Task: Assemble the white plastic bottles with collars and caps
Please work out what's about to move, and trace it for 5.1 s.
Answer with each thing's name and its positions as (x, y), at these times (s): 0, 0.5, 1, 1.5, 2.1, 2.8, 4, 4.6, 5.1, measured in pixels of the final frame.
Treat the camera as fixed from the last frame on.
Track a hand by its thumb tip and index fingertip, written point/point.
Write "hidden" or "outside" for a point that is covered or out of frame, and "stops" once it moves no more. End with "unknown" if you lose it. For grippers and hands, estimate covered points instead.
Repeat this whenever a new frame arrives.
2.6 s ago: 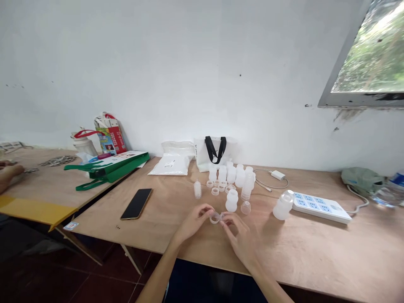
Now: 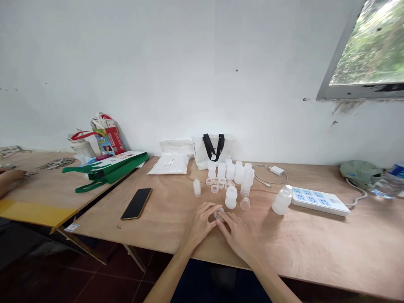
white collar ring: (219, 214) (222, 214) (223, 216) (222, 218) (224, 219) (226, 218) (224, 221) (220, 217) (211, 201)
clear bottle nipple: (219, 214) (222, 214) (223, 216) (222, 219) (224, 219) (226, 218) (224, 221) (220, 217) (210, 201)
left hand: (220, 218)/(224, 207) (226, 221)/(223, 209) (222, 214)/(227, 212) (222, 216)/(227, 217) (224, 221)/(226, 222) (224, 221)/(225, 225) (223, 222)/(224, 223) (220, 216)/(219, 217) (211, 202)/(214, 199)
right hand: (219, 221)/(215, 215) (224, 214)/(224, 213) (224, 213)/(223, 215) (224, 217)/(225, 222) (226, 220)/(227, 220) (227, 219)/(227, 219) (224, 220)/(223, 224) (224, 218)/(220, 217) (240, 207)/(243, 197)

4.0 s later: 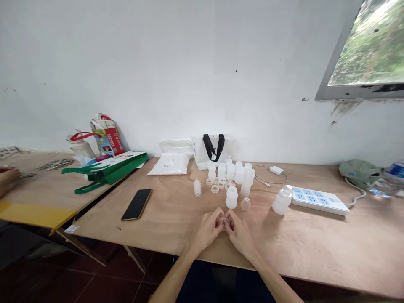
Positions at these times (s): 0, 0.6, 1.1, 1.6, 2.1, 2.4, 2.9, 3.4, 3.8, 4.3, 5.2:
white plastic bottle: (232, 198) (232, 198) (232, 198) (229, 203) (225, 217) (229, 216) (223, 223) (226, 222) (228, 221) (228, 219) (219, 213)
white collar ring: (224, 221) (220, 217) (210, 201) (210, 200) (214, 206) (223, 211) (212, 205) (221, 205) (224, 208) (226, 208) (229, 205)
clear bottle nipple: (224, 221) (220, 217) (210, 201) (210, 200) (215, 202) (225, 205) (209, 200) (220, 200) (223, 200) (227, 202) (234, 202)
left hand: (223, 222)/(224, 223) (220, 216)/(219, 217) (211, 202)/(214, 199) (210, 202)/(212, 195) (212, 203)/(216, 200) (224, 210)/(227, 206) (211, 203)/(213, 202) (221, 207)/(222, 202) (225, 213)/(225, 208) (229, 214)/(220, 206) (228, 220)/(227, 203)
right hand: (224, 220)/(223, 223) (224, 218)/(220, 217) (239, 206)/(242, 197) (229, 204)/(231, 201) (226, 217)/(233, 202) (229, 214)/(231, 203) (218, 232)/(219, 205) (221, 225)/(224, 200) (223, 221)/(226, 199) (224, 222)/(226, 200) (232, 206)/(230, 209)

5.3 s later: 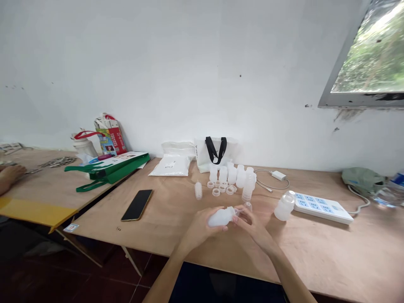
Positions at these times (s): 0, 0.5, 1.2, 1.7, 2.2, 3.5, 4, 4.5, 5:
white plastic bottle: (220, 218) (219, 220) (219, 218) (220, 221) (231, 226) (222, 215) (222, 214) (222, 216) (226, 221)
white collar ring: (231, 213) (233, 221) (234, 217) (234, 222) (241, 222) (224, 207) (224, 206) (232, 211) (236, 217)
clear bottle nipple: (236, 211) (239, 221) (240, 215) hidden hidden (226, 203) (225, 201) (236, 210) (242, 215)
clear dome cap: (248, 206) (248, 206) (248, 206) (248, 206) (248, 206) (248, 206) (245, 210) (242, 209) (244, 216)
left hand: (229, 229)/(227, 210) (228, 228)/(220, 216) (227, 220)/(222, 211) (231, 223)/(227, 216) (238, 235)/(241, 225) (228, 222)/(226, 210) (227, 222)/(224, 211) (228, 222)/(225, 210) (232, 229)/(228, 217)
right hand: (233, 216)/(232, 215) (232, 227)/(232, 220) (235, 225)/(234, 211) (234, 218)/(233, 219) (238, 209)/(240, 225) (229, 218)/(225, 206) (245, 218)/(238, 210) (246, 211)/(242, 203) (240, 221)/(237, 213)

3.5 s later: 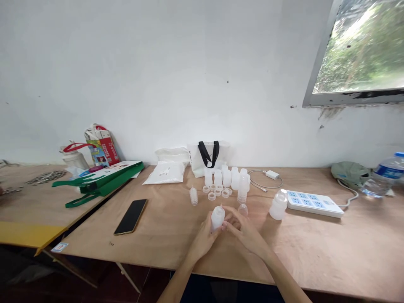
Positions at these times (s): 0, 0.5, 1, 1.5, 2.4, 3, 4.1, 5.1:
white plastic bottle: (217, 220) (217, 219) (217, 221) (220, 226) (247, 212) (260, 207) (272, 198) (273, 197)
white collar ring: (219, 211) (219, 211) (226, 215) (230, 221) (249, 203) (263, 199) (275, 190) (276, 188)
clear bottle nipple: (220, 208) (220, 206) (231, 213) (236, 219) (250, 198) (264, 194) (276, 186) (278, 184)
clear dome cap: (243, 210) (240, 213) (236, 212) (237, 220) (250, 200) (264, 195) (276, 186) (277, 185)
left hand: (225, 226)/(222, 215) (223, 227)/(220, 216) (223, 226)/(220, 214) (228, 234)/(223, 221) (233, 242)/(232, 224) (233, 241)/(232, 225) (233, 241)/(233, 225) (221, 230)/(215, 215)
right hand: (224, 222)/(220, 210) (242, 221)/(235, 213) (241, 214)/(237, 206) (235, 225)/(232, 216) (244, 214)/(248, 211) (253, 225)/(258, 231) (257, 211)/(259, 205) (227, 231)/(224, 216)

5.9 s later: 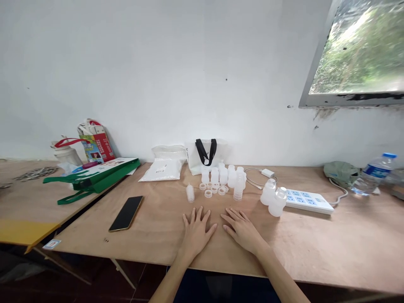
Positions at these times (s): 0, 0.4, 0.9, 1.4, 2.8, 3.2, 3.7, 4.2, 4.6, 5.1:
clear bottle nipple: hidden hidden hidden (191, 189) (202, 226) stops
clear bottle nipple: hidden hidden hidden (190, 192) (204, 216) stops
clear dome cap: hidden hidden hidden hidden (245, 173) (239, 205) (243, 211) (242, 235) stops
clear dome cap: hidden hidden hidden hidden (244, 177) (238, 209) (237, 213) stops
white collar ring: (208, 194) (208, 194) (208, 194) (208, 194) (208, 194) (208, 194) (213, 191) (218, 215) (212, 226) (212, 226)
left hand: (215, 225)/(210, 212) (198, 206)/(193, 197) (193, 193)/(197, 187) (192, 189)/(195, 182) (205, 234)/(206, 230) (205, 216)/(204, 218) (210, 196)/(211, 194) (217, 218)/(216, 221) (214, 200)/(216, 202) (221, 197)/(216, 196)
right hand: (224, 225)/(221, 216) (226, 224)/(222, 215) (226, 224)/(221, 214) (226, 224)/(222, 214) (241, 178)/(247, 168) (236, 211)/(238, 203) (236, 217)/(242, 211) (242, 214)/(246, 214) (248, 172)/(244, 170) (240, 171)/(240, 167)

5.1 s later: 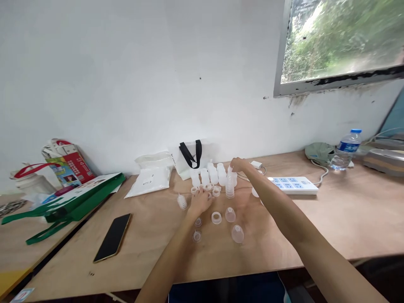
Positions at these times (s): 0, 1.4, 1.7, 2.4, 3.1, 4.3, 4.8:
clear bottle nipple: (197, 237) (197, 237) (197, 237) (196, 236) (199, 238) (187, 226) (196, 223)
clear dome cap: (237, 234) (237, 234) (237, 234) (237, 234) (238, 224) stops
white collar ring: (217, 218) (217, 218) (217, 218) (217, 218) (217, 218) (206, 228) (204, 233)
white collar ring: (209, 195) (206, 220) stops
white plastic bottle: (232, 175) (216, 229) stops
left hand: (214, 198)/(209, 198) (204, 219)/(204, 219) (186, 227)/(189, 229) (199, 241)/(200, 238) (202, 243)/(208, 235) (185, 223)/(192, 220) (199, 224)/(200, 217)
right hand: (229, 168)/(229, 164) (222, 206)/(222, 206) (246, 213)/(245, 219) (242, 208)/(239, 212) (242, 226)/(244, 224) (201, 237)/(209, 239) (198, 241)/(206, 242)

